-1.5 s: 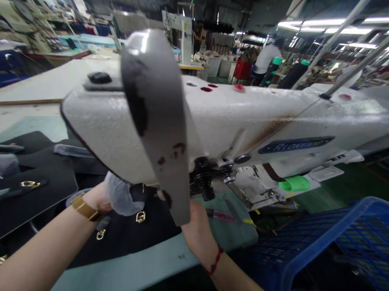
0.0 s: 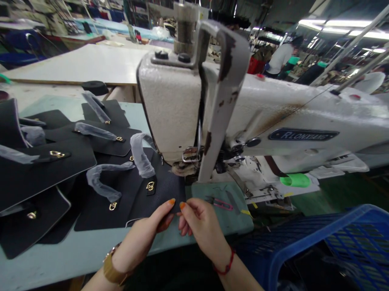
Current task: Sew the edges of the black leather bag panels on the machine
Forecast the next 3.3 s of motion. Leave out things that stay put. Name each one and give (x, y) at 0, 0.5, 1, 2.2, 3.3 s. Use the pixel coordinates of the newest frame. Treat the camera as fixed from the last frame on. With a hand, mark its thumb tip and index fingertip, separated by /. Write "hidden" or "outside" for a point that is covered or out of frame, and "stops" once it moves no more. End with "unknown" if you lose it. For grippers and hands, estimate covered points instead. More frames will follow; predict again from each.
black leather bag panel with plastic-wrapped handle: (158, 189) (159, 189) (158, 178) (148, 176) (143, 174)
right hand: (179, 201)/(179, 217) (181, 200)/(181, 214) (182, 189)/(178, 201) (180, 211)/(177, 220) (168, 182)/(157, 185)

